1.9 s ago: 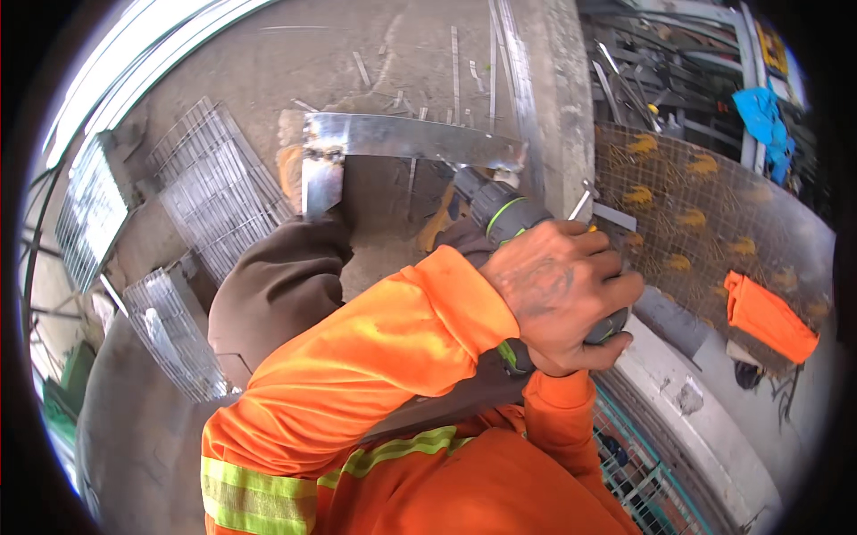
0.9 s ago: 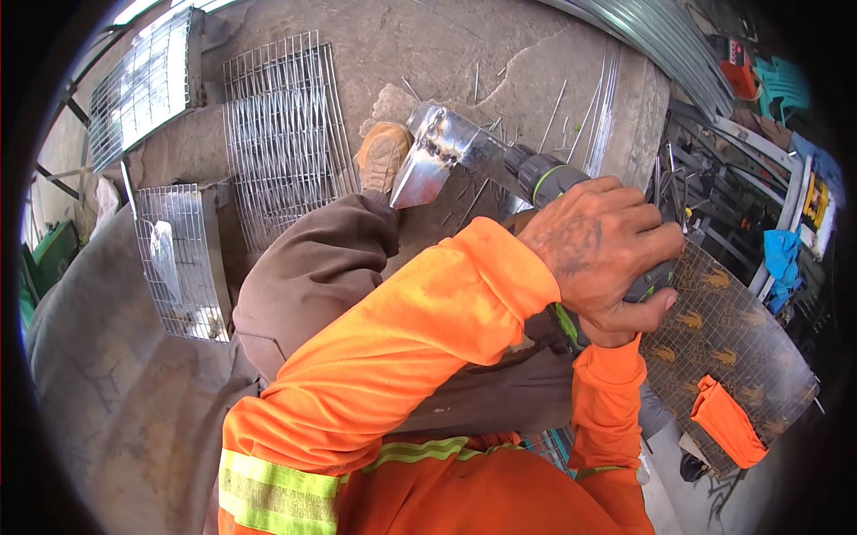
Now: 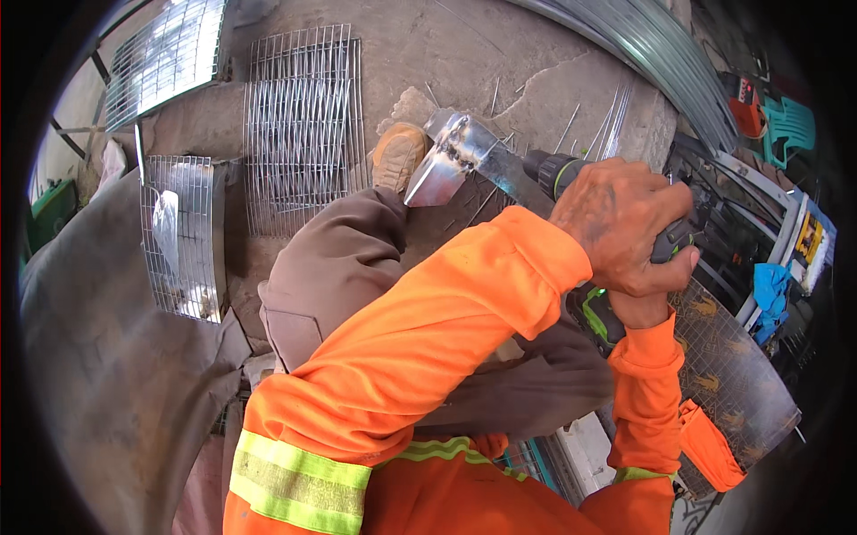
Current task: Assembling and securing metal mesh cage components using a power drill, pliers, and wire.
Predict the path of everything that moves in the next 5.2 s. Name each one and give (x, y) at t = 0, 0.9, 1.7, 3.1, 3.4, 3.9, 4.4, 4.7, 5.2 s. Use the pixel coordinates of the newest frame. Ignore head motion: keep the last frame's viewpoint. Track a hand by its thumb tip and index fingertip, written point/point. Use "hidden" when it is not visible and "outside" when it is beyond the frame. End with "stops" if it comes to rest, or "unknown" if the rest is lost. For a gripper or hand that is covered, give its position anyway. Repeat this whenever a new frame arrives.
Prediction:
green and black cordless drill: (596, 197) (602, 193) (600, 183) (604, 175) (609, 164) (610, 184) (606, 168) (613, 157) (612, 188)
left hand: (681, 257)/(669, 215) (680, 255)/(670, 212) (684, 236)/(669, 196) (693, 226)/(662, 176) (700, 198)/(666, 153) (703, 231)/(678, 185) (698, 211)/(663, 161) (707, 186)/(671, 144) (695, 238)/(668, 194)
right hand: (653, 244)/(660, 192) (603, 253)/(613, 225) (606, 238)/(611, 215) (607, 216)/(613, 187) (614, 200)/(614, 183) (620, 202)/(626, 180) (615, 206)/(625, 177) (617, 209)/(614, 212) (609, 229)/(608, 208)

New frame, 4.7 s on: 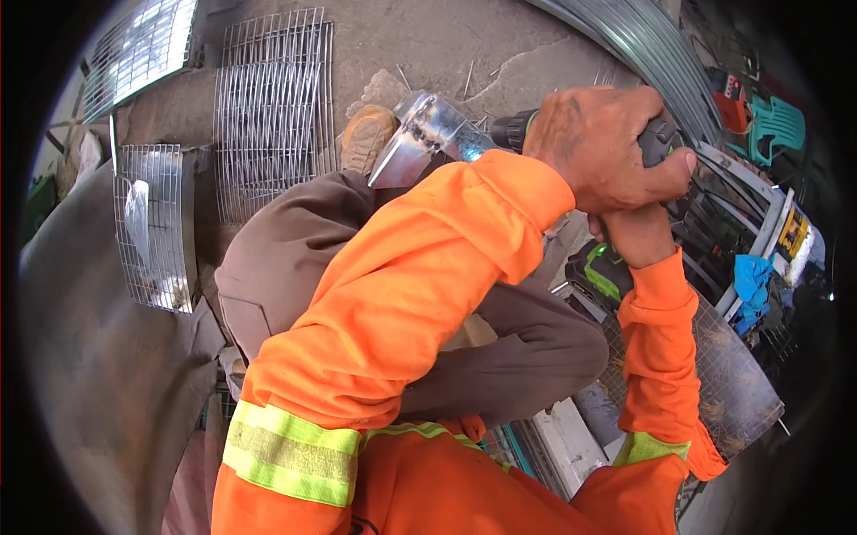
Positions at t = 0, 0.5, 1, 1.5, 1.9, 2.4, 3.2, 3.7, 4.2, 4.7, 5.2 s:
green and black cordless drill: (589, 139) (587, 170) (582, 185) (553, 211) (548, 225) (582, 158) (577, 200) (575, 190) (653, 241) (619, 445) (529, 429)
left hand: (687, 170)/(650, 126) (675, 224)/(646, 178) (644, 237)/(617, 169) (600, 290)/(593, 210) (590, 311)/(594, 245) (647, 200)/(604, 135) (630, 278)/(612, 200) (613, 242)/(588, 162) (689, 387)/(721, 317) (530, 290)/(538, 245) (336, 184)/(309, 147)
right hand: (592, 193)/(590, 197) (584, 214)/(583, 192) (558, 220)/(570, 181) (549, 256)/(563, 223) (549, 265)/(560, 239) (569, 192)/(572, 172) (565, 237)/(566, 209) (562, 214)/(562, 198) (625, 324)/(637, 300) (594, 447)/(612, 436) (520, 428)/(523, 424)

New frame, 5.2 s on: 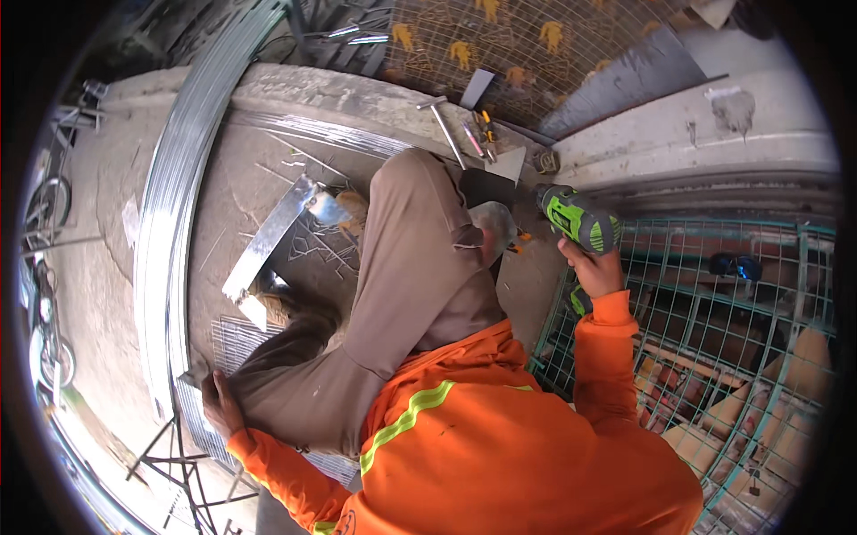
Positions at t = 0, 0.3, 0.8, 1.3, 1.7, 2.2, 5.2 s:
green and black cordless drill: (578, 221) (568, 214) (512, 133) (400, 100) (396, 79) (456, 30) (374, 67)
left hand: (214, 372)/(215, 371) (215, 362)/(214, 365) (219, 366)/(219, 370) (233, 369)/(235, 375) (223, 378)/(226, 384) (231, 354)/(233, 358) (233, 324)/(228, 325)
right hand: (567, 236)/(568, 228) (562, 226)/(565, 221) (504, 142)/(503, 136) (386, 120)/(381, 117) (355, 90)/(358, 78) outside unknown

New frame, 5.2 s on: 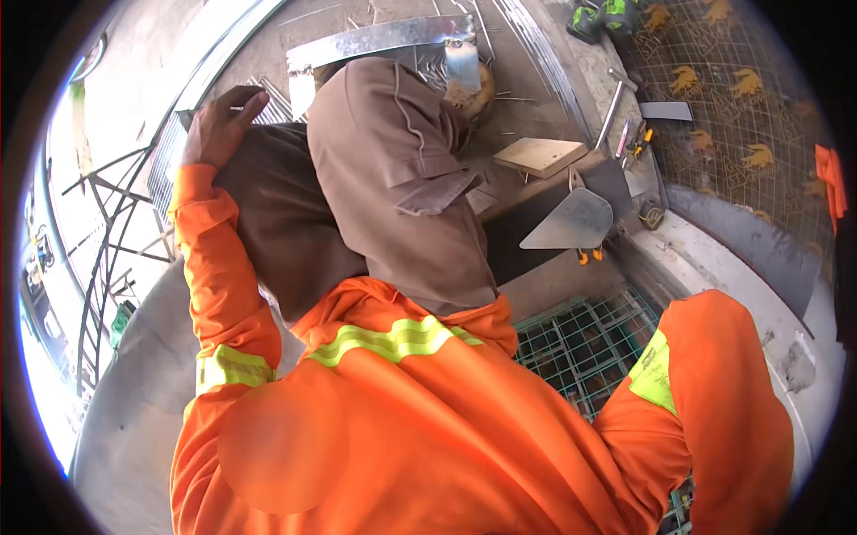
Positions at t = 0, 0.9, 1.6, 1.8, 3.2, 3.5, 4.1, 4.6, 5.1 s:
kite-shaped sheet metal piece: (573, 223) (573, 223) hidden hidden (567, 221) (555, 214) (607, 191) (608, 180) (644, 185)
short metal wire piece: hidden hidden (522, 120) (484, 121) (499, 20) (511, 25) (487, 4) stops
left hand: (263, 95)/(257, 93) (291, 91)/(282, 84) (287, 93)/(282, 89) (274, 107)/(269, 102) (498, 19)/(508, 23) (511, 29)/(516, 44) (496, 7)/(501, 34) (493, 11)/(503, 39) (494, 15)/(504, 42)

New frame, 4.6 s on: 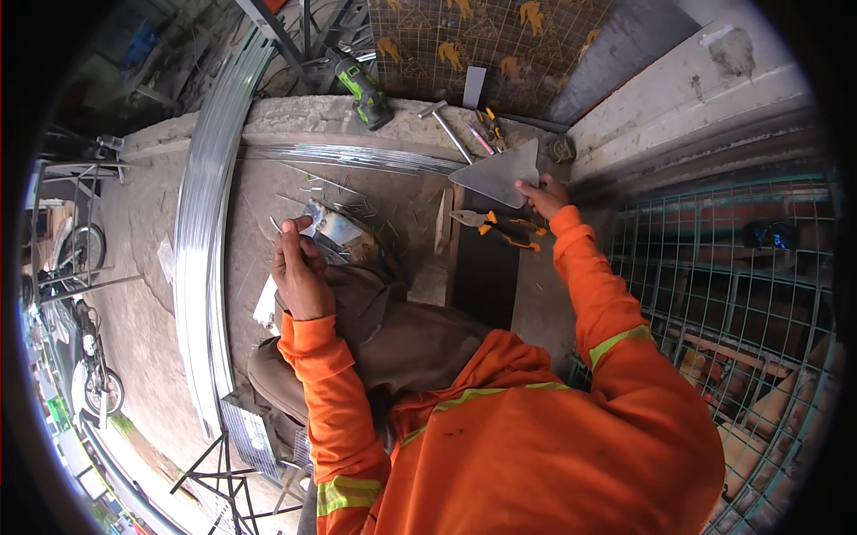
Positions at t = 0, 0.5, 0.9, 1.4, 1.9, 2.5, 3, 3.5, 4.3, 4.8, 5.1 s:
kite-shaped sheet metal piece: (503, 174) (514, 148) (517, 165) (524, 166) (506, 174) (502, 167) (504, 175) (504, 175) (526, 152) (522, 153) (512, 149)
short metal wire piece: (279, 229) (280, 228) (280, 226) (281, 223) (285, 219) (282, 221) (278, 222) (277, 228) (241, 267) (243, 260) (226, 267)
left hand: (284, 224)/(309, 222) (287, 225)/(312, 222) (286, 224)/(313, 221) (291, 223)/(314, 219) (291, 217)/(316, 217) (287, 218)/(314, 217) (279, 219)/(311, 218) (270, 227)/(296, 225) (208, 263)/(227, 250) (216, 260)/(230, 235) (222, 270)/(228, 254)
right hand: (517, 184)/(529, 185) (536, 160)/(538, 161) (541, 174)/(540, 180) (552, 175)/(548, 175) (521, 180)/(533, 171) (492, 203)/(492, 198) (554, 227)/(557, 223) (536, 170)/(537, 173) (537, 173)/(531, 180) (530, 167)/(530, 169) (511, 211)/(514, 184)

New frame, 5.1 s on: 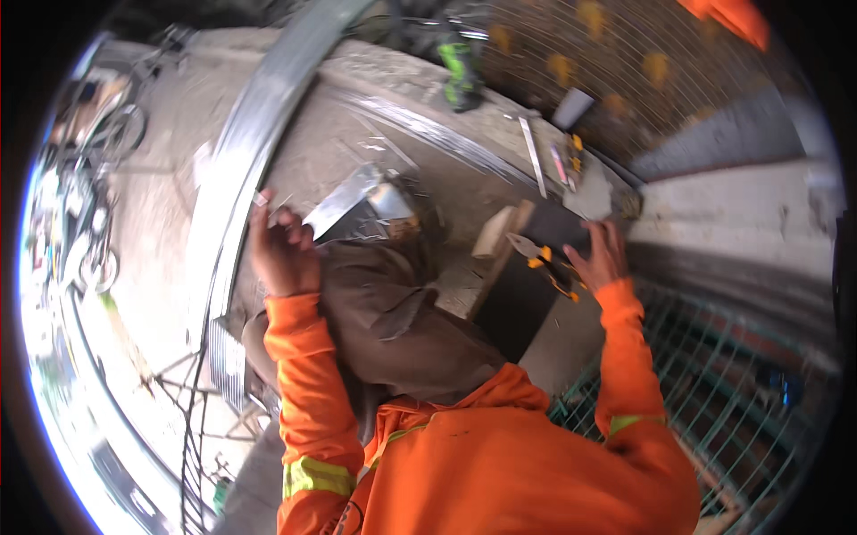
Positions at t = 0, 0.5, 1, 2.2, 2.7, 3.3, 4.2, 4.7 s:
orange-handled pliers: (542, 258) (551, 251) (425, 191) (331, 276) (316, 270) (313, 269) (338, 256) (324, 271)
short metal wire piece: (268, 209) (237, 248) (233, 288) (226, 286) (230, 274) (238, 268) (240, 228) (280, 228)
left hand: (262, 209)/(274, 193) (229, 249)/(237, 227) (224, 292)/(226, 275) (215, 292)/(214, 280) (222, 285)/(219, 278) (233, 278)/(229, 269) (236, 235)/(246, 222) (272, 234)/(287, 222)
right hand: (568, 253)/(582, 229) (563, 270)/(574, 248) (438, 229)/(444, 183) (346, 298)/(352, 280) (328, 291)/(329, 280) (324, 292)/(323, 284) (351, 279)/(356, 271) (343, 289)/(335, 277)

